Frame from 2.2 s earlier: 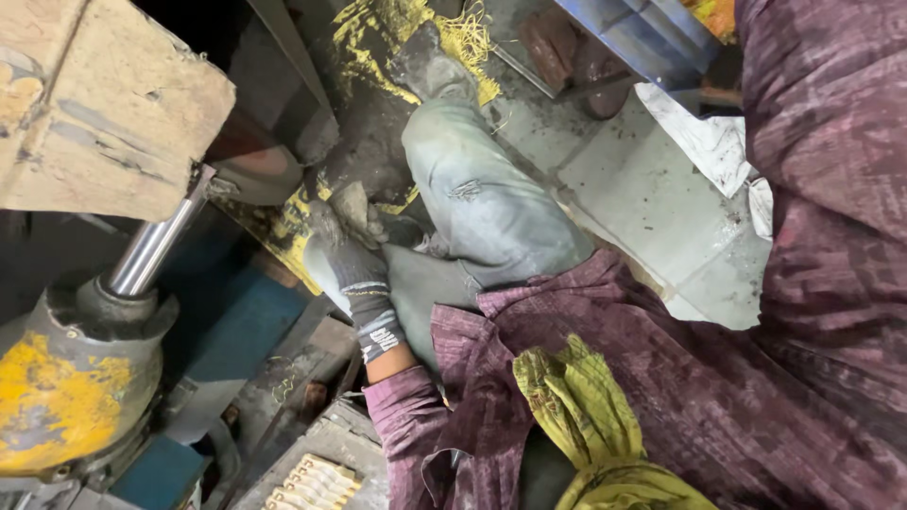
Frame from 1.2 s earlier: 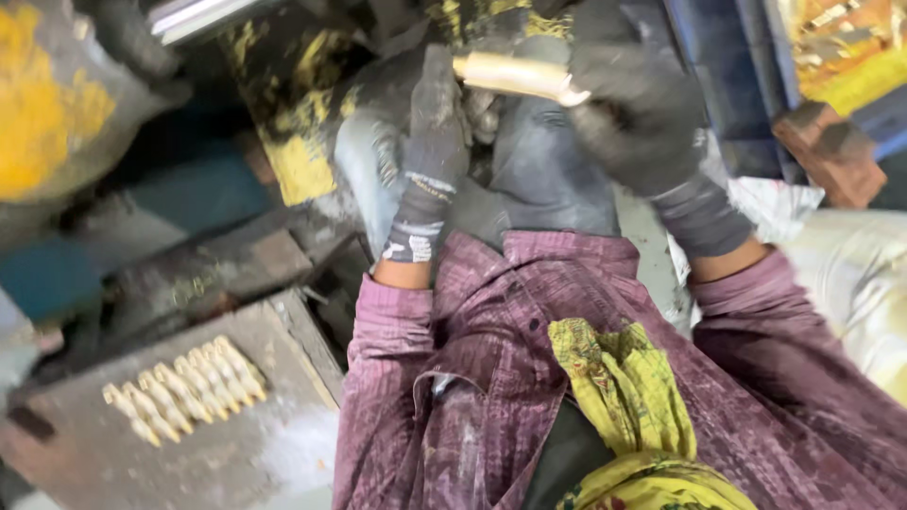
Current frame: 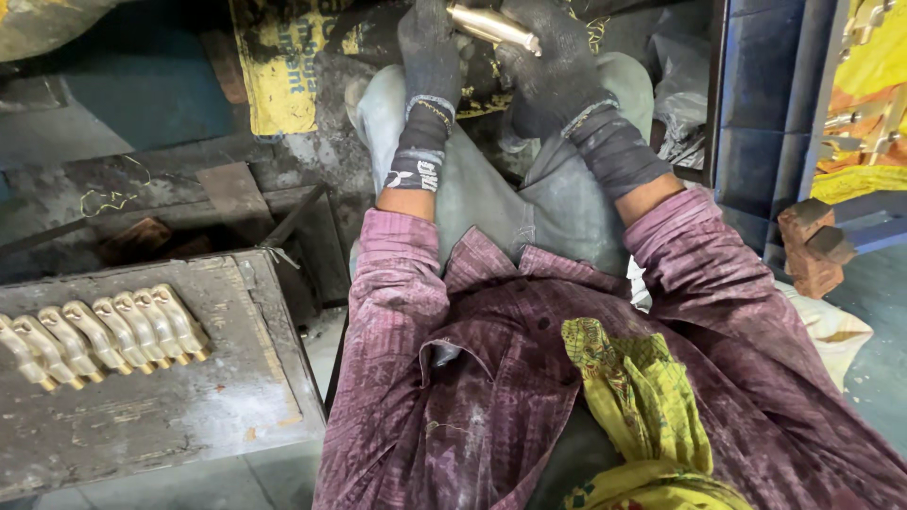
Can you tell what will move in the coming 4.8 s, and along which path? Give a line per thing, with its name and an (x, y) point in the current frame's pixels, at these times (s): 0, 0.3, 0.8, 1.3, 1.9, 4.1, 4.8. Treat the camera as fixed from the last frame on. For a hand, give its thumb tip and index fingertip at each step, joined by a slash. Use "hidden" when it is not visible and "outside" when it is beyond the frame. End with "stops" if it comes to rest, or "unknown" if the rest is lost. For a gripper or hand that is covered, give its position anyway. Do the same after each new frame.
brass lever handle: (495, 27) (493, 29) (484, 32) (486, 40) (469, 27) (441, 28) (469, 16)
left hand: (440, 3)/(442, 4) (444, 13)/outside (456, 32)/outside (449, 30)/(420, 3) (417, 38)/(411, 15) (401, 44)/outside (416, 10)/outside
right hand: (503, 52)/(511, 9) (500, 53)/(510, 18) (502, 53)/(509, 24) (498, 54)/(505, 26) (498, 27)/(487, 20) (460, 33)/(465, 31) (489, 38)/outside

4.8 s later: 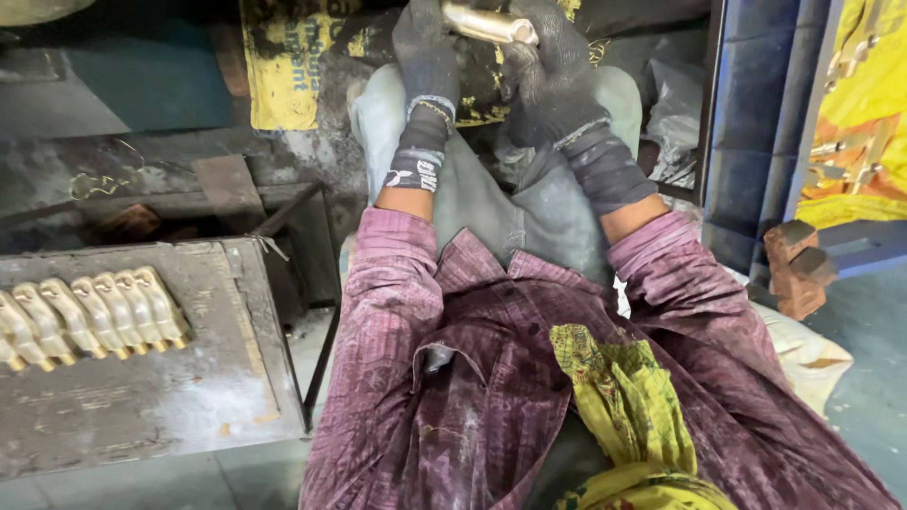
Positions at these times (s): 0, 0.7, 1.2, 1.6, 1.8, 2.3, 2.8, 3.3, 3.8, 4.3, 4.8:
brass lever handle: (488, 24) (495, 25) (491, 22) (494, 27) (498, 36) (485, 45) (465, 29) (445, 42) (451, 32) (464, 37) (475, 41)
left hand: (435, 16)/outside (459, 29)/(440, 2) (445, 14)/(451, 7) (460, 31)/outside (456, 26)/(454, 12) (420, 15)/(438, 42) (429, 69)/(417, 21) (431, 75)/(413, 39) (410, 17)/(421, 33) (429, 79)/(417, 34) (423, 14)/(443, 38)
right hand: (507, 45)/(517, 5) (522, 33)/(531, 0) (527, 29)/(530, 7) (515, 43)/(526, 3) (530, 41)/(543, 9) (530, 52)/(523, 44) (505, 26)/(496, 41) (484, 61)/(479, 32) (487, 52)/(483, 13) (508, 15)/(507, 7) (510, 33)/(507, 34)

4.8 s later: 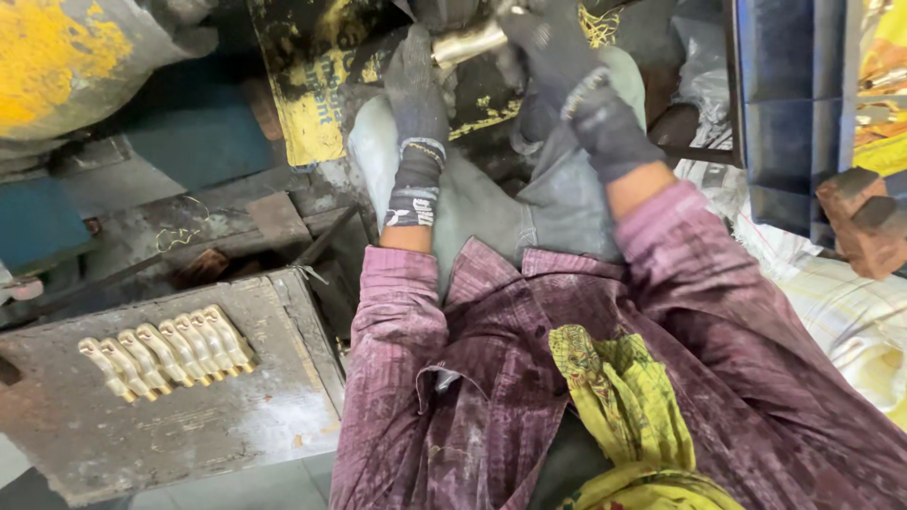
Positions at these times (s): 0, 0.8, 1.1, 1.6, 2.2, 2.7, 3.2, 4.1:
brass lever handle: (472, 41) (503, 39) (503, 34) (497, 31) (505, 34) (514, 38) (496, 43) (490, 68)
left hand: (417, 27)/(441, 45) (454, 36)/(450, 30) (458, 16)/(429, 12) (478, 35)/(454, 11) (482, 60)/(469, 40) (483, 42)/(459, 11) (456, 26)/(474, 30) (429, 39)/(454, 47)
right hand: (505, 25)/(503, 26) (502, 63)/(511, 31) (503, 58)/(509, 18) (500, 47)/(507, 21) (501, 52)/(514, 18) (514, 52)/(523, 19) (496, 63)/(508, 27) (731, 130)/(806, 96)

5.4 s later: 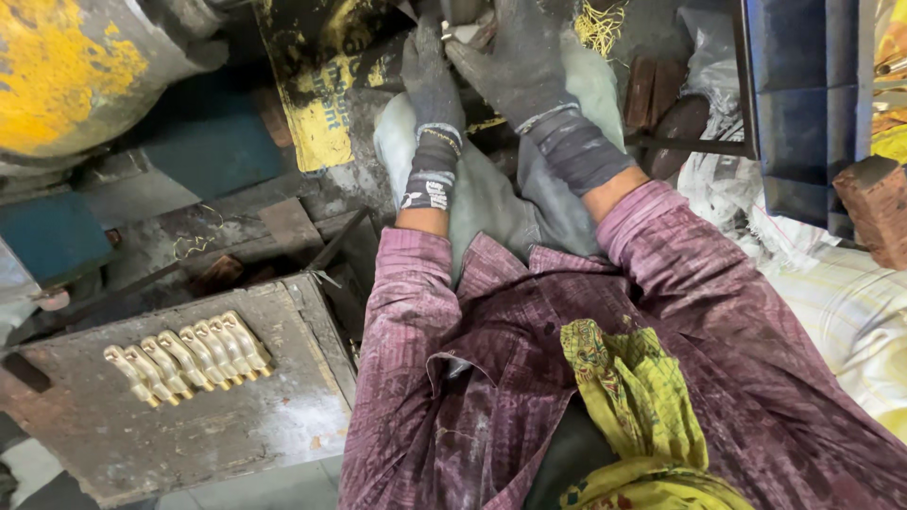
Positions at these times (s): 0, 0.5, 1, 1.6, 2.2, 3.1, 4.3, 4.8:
brass lever handle: (462, 31) (464, 24) (438, 58) (490, 94) (521, 26) (501, 39) (442, 70) (413, 61)
small dark polishing compound block: (475, 34) (482, 30) (675, 117) (896, 217) stops
left hand: (425, 19)/(442, 14) (413, 23)/(435, 20) (378, 53)/(405, 43) (435, 79)/(451, 68) (494, 35)/(468, 5) (493, 51)/(462, 19) (415, 94)/(399, 58) (402, 102)/(375, 68)
right hand: (451, 48)/outside (449, 42)/(484, 0) (833, 200)/(864, 202) (601, 152)/(611, 91) (531, 43)/(523, 26) (496, 55)/(501, 44) (456, 81)/(457, 74) (423, 77)/(419, 83)

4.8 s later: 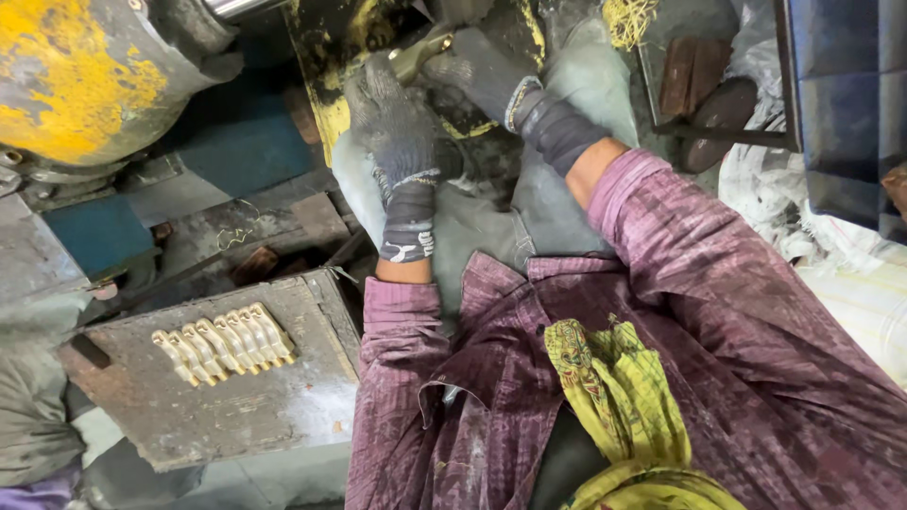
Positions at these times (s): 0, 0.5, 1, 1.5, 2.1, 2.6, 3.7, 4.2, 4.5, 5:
brass lever handle: (421, 54) (422, 58) (432, 63) (459, 33) (502, 99) (537, 25) (533, 28) (520, 36) (504, 39) (481, 34)
left hand: (413, 96)/(384, 63) (420, 82)/(381, 53) (422, 89)/(398, 51) (443, 61)/(417, 30) (452, 74)/(448, 49) (460, 23)/outside (517, 62)/(479, 27) (506, 64)/(473, 31) (489, 60)/(464, 29) (458, 38)/(465, 30)
right hand: (430, 70)/(429, 76) (445, 71)/(448, 69) (448, 63)/(450, 55) (466, 39)/(460, 30) (503, 151)/(505, 96) (547, 48)/(551, 13) (533, 47)/(539, 11) (520, 50)/(529, 13) (507, 47)/(515, 21) (484, 47)/(495, 13)

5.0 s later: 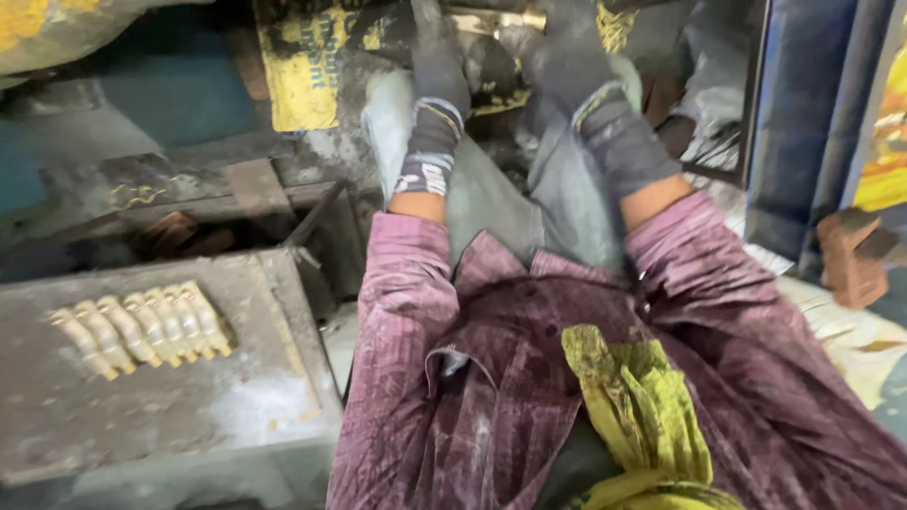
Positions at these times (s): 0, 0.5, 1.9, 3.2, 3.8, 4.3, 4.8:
brass lever handle: (493, 20) (452, 35) (458, 31) (497, 69) (491, 54) (495, 47) (486, 71)
left hand: (464, 18)/(469, 11) (403, 83)/(394, 24) (432, 48)/(423, 9) (481, 47)/(473, 5) (487, 38)/(471, 6) (492, 7)/outside (403, 44)/(432, 36)
right hand: (502, 35)/(522, 2) (466, 72)/(471, 39) (444, 49)/(463, 29) (501, 106)/(509, 68) (480, 68)/(499, 40) (474, 45)/(505, 39) (504, 118)/(509, 66)

